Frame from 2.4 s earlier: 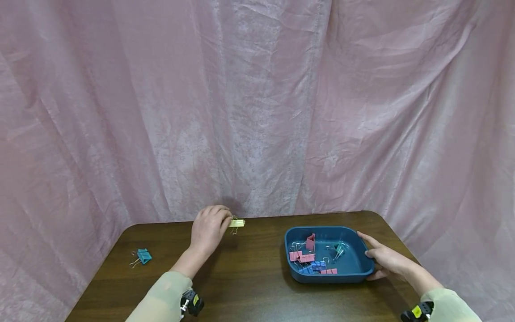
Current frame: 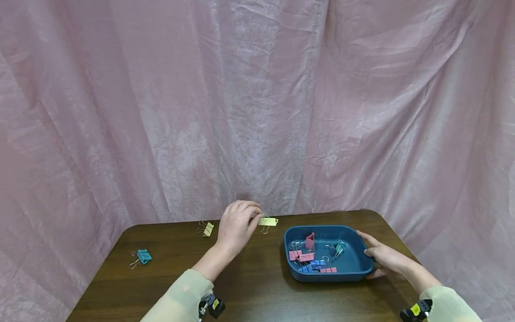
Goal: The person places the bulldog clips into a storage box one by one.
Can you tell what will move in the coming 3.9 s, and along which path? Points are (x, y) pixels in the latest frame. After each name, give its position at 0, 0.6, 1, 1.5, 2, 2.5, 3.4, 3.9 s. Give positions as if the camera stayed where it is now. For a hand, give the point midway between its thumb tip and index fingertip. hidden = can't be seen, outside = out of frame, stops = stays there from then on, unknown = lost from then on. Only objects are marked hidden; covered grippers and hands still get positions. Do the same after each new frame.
yellow bulldog clip: (268, 222) (276, 226) (282, 229) (288, 232) (296, 235) (303, 235) (312, 237) hidden
left hand: (259, 214) (268, 218) (273, 221) (279, 223) (287, 225) (295, 226) (304, 228) unknown

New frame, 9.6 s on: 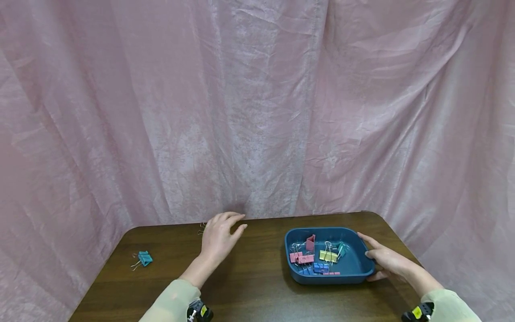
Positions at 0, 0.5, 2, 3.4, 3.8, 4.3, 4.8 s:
left hand: (243, 220) (233, 219) (201, 215) (199, 224) (206, 233) (209, 238) (209, 241)

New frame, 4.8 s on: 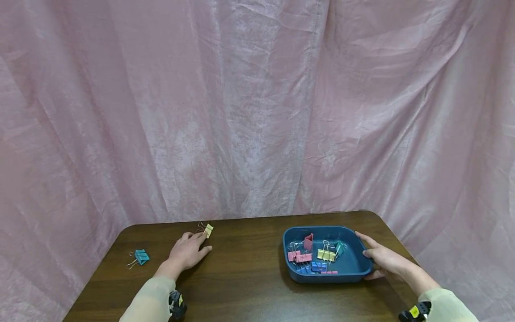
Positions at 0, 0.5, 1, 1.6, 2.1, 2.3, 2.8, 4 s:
yellow bulldog clip: (208, 231) (212, 236) (220, 242) stops
left hand: (207, 240) (210, 246) (217, 252) (215, 245) (210, 229) (209, 229) (208, 235) (209, 234)

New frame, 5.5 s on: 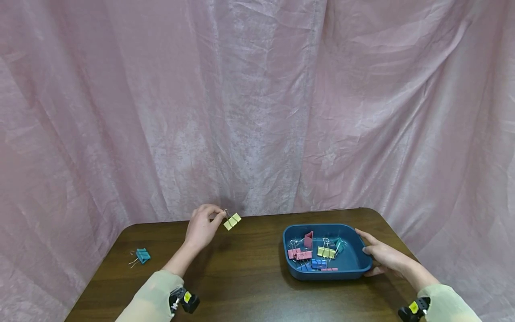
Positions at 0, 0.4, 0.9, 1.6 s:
yellow bulldog clip: (232, 221) (240, 223) (254, 226) (281, 234)
left hand: (223, 214) (232, 215) (246, 218) (272, 224)

